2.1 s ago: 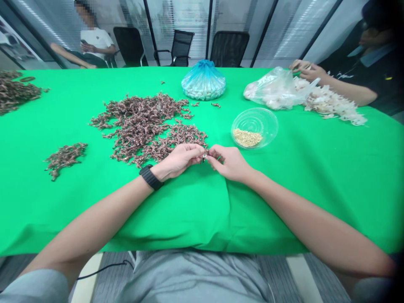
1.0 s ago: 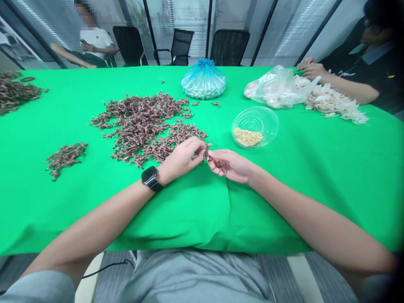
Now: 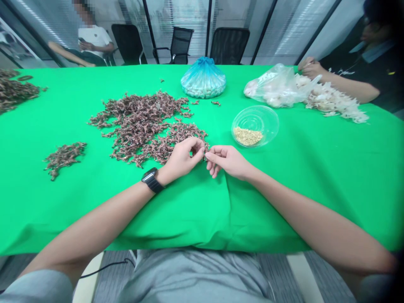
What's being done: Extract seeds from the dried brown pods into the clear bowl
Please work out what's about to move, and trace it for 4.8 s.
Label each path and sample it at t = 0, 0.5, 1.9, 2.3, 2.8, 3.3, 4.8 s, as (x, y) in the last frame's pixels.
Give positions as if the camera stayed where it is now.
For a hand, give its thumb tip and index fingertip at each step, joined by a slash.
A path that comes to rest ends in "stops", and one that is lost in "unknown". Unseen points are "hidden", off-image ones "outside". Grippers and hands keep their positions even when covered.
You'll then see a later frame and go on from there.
left hand: (204, 150)/(203, 153) (205, 150)/(208, 148) (210, 158)/(210, 148) (211, 160)/(211, 158) (212, 162)/(212, 161) (212, 157)/(210, 151) (207, 152)/(207, 155)
right hand: (204, 155)/(210, 162) (206, 152)/(210, 161) (209, 147)/(209, 149) (207, 150)/(209, 150) (206, 153)/(210, 152) (209, 148)/(210, 148) (211, 149)/(208, 149)

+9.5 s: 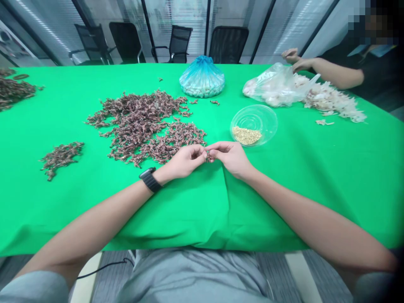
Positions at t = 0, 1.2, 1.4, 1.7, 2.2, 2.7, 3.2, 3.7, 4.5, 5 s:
dried brown pod: (208, 154) (209, 155) (209, 155) (209, 155) (209, 155) (209, 155) (209, 155) (209, 154) (210, 152) (160, 145)
left hand: (212, 156)/(207, 161) (211, 155)/(205, 160) (210, 155)/(205, 160) (209, 155)/(205, 160) (209, 155)/(204, 160) (209, 155)/(204, 160) (209, 155)/(205, 159) (208, 155)/(205, 158) (211, 158)/(210, 155) (160, 147)/(152, 149)
right hand: (207, 152)/(206, 151) (206, 152)/(204, 150) (206, 152)/(205, 150) (206, 153)/(205, 151) (206, 153)/(205, 150) (206, 152)/(205, 150) (206, 152)/(205, 149) (206, 151)/(204, 148) (211, 145)/(210, 145) (212, 143)/(209, 142)

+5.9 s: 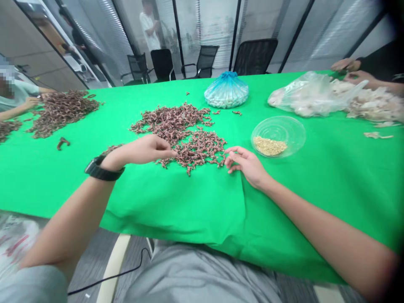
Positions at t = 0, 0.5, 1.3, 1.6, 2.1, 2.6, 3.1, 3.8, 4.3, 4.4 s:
dried brown pod: (152, 147) (134, 146) stops
left hand: (175, 156)/(161, 161) (227, 171)/(231, 155) (228, 164)/(229, 163) (229, 163)/(229, 162) (229, 163)/(228, 162) (229, 163)/(229, 162) (228, 162)/(228, 161) (232, 162)/(233, 159) (229, 159)/(231, 158) (228, 158)/(232, 158)
right hand: (228, 153)/(226, 154) (255, 134)/(250, 144) (256, 178)/(251, 170) (253, 180)/(251, 172) (255, 178)/(255, 175) (256, 175)/(256, 176) (256, 176)/(254, 176) (256, 174)/(258, 175) (251, 175)/(258, 175) (248, 172)/(255, 172)

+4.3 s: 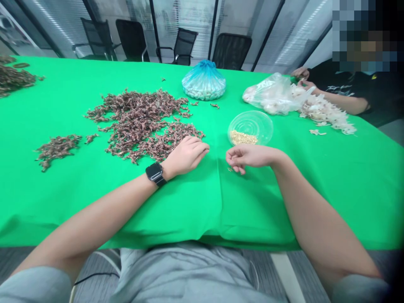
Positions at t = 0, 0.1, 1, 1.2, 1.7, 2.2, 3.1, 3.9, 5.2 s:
dried brown pod: hidden hidden hidden hidden hidden hidden (197, 154) (201, 142) (206, 145)
left hand: (208, 153)/(209, 152) (206, 153)/(210, 152) (208, 157)/(209, 156) (207, 157)/(211, 155) (210, 157)/(211, 153) (208, 156)/(209, 154) (207, 154)/(209, 153) (204, 147)/(205, 142) (206, 148)/(203, 154)
right hand: (227, 168)/(234, 168) (225, 166)/(231, 166) (208, 155)/(211, 159) (210, 154)/(211, 158) (211, 153)/(209, 155) (210, 154)/(210, 158) (206, 151)/(209, 156) (210, 148)/(211, 151) (208, 148)/(208, 151)

